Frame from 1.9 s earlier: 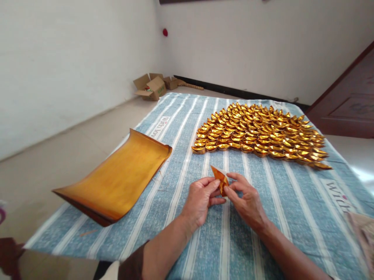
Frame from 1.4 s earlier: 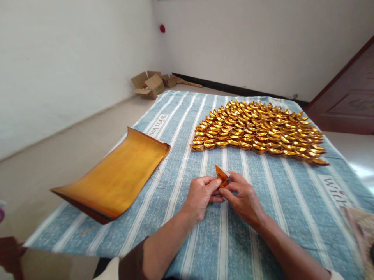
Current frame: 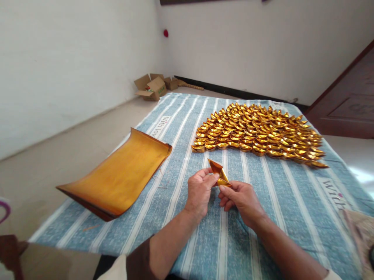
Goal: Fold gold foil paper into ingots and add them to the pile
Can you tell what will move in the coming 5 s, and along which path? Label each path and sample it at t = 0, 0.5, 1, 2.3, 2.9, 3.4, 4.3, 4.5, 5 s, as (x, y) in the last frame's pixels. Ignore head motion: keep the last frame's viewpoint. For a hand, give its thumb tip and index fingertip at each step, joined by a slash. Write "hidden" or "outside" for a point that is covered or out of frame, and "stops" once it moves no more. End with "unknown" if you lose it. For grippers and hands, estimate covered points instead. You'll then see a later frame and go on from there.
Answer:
small folded gold foil piece: (220, 173) (220, 174) (220, 174) (219, 174) (221, 173) (223, 170) (218, 189) stops
left hand: (220, 174)/(218, 170) (221, 176)/(218, 173) (222, 176)/(220, 174) (221, 175)/(221, 180) (221, 175)/(222, 180) (220, 174)/(224, 174) (217, 187)/(221, 187) stops
right hand: (219, 186)/(220, 195) (219, 186)/(221, 193) (220, 185)/(223, 194) (225, 182)/(226, 192) (221, 188)/(222, 191) (227, 183)/(229, 173) (222, 196)/(222, 202) (221, 196)/(222, 201) (221, 194)/(216, 196)

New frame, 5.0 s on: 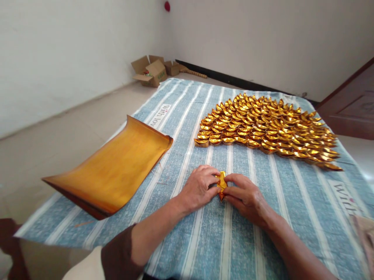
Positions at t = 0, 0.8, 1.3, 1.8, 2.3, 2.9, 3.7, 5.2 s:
right hand: (225, 194)/(220, 195) (222, 190)/(221, 193) (222, 187)/(222, 190) (222, 186)/(223, 192) (223, 184)/(222, 189) (222, 183)/(221, 189) (225, 184)/(223, 188) (218, 187)/(226, 191)

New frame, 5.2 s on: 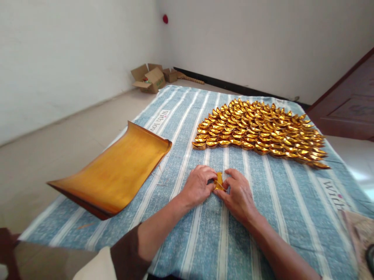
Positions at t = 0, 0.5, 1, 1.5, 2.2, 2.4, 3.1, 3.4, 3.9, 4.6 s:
left hand: (213, 185)/(219, 183) (213, 183)/(218, 178) (210, 172)/(214, 172) (218, 175)/(215, 180) (216, 175)/(213, 175) (218, 176)/(215, 176) (222, 176)/(218, 177) (221, 177)/(217, 176) (222, 178)/(219, 178) (219, 176)/(216, 179)
right hand: (215, 188)/(223, 192) (217, 187)/(221, 190) (218, 187)/(220, 193) (213, 197)/(209, 199) (219, 185)/(217, 187) (220, 182)/(219, 188) (223, 175)/(223, 186) (224, 174)/(225, 185) (223, 174)/(225, 185) (220, 180)/(220, 187)

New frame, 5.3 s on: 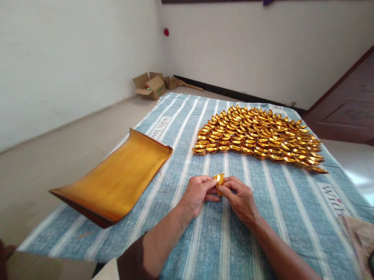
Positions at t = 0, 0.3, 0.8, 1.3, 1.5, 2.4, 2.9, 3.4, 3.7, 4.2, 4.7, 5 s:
small folded gold foil piece: (219, 182) (218, 181) (219, 181) (217, 176) (216, 175) (204, 169) (200, 170) (200, 171) (200, 171) (202, 170) (206, 169) (206, 168)
left hand: (219, 181)/(219, 185) (219, 179)/(219, 184) (220, 179)/(221, 183) (219, 179)/(215, 183) (217, 176)/(214, 179) (206, 173)/(205, 174) (200, 172)/(201, 173) stops
right hand: (220, 186)/(220, 193) (222, 186)/(219, 190) (222, 186)/(220, 190) (219, 185)/(222, 183) (218, 184)/(220, 184) (207, 179)/(206, 180) (205, 176)/(202, 179) (207, 175)/(205, 182) (207, 175)/(204, 181) (202, 180)/(205, 186) (207, 178)/(210, 184) (206, 178)/(208, 182)

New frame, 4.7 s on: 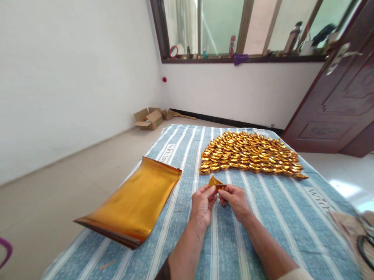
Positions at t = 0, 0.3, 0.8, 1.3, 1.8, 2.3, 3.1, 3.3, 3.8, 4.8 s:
right hand: (218, 190)/(221, 196) (218, 190)/(219, 195) (215, 192)/(218, 198) (214, 193)/(215, 197) (214, 194)/(216, 201) (213, 194)/(215, 197) (217, 193)/(218, 182) (217, 194)/(218, 183) stops

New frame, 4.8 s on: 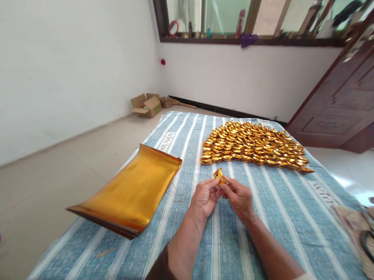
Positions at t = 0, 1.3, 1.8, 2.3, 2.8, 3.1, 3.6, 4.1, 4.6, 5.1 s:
left hand: (222, 180)/(221, 180) (222, 179)/(224, 177) (219, 178)/(222, 176) (214, 175)/(219, 174) (218, 174)/(220, 176) (219, 175)/(222, 179) (225, 178)/(230, 183) (232, 182)/(234, 186) (224, 177)/(227, 187) (219, 177)/(225, 186)

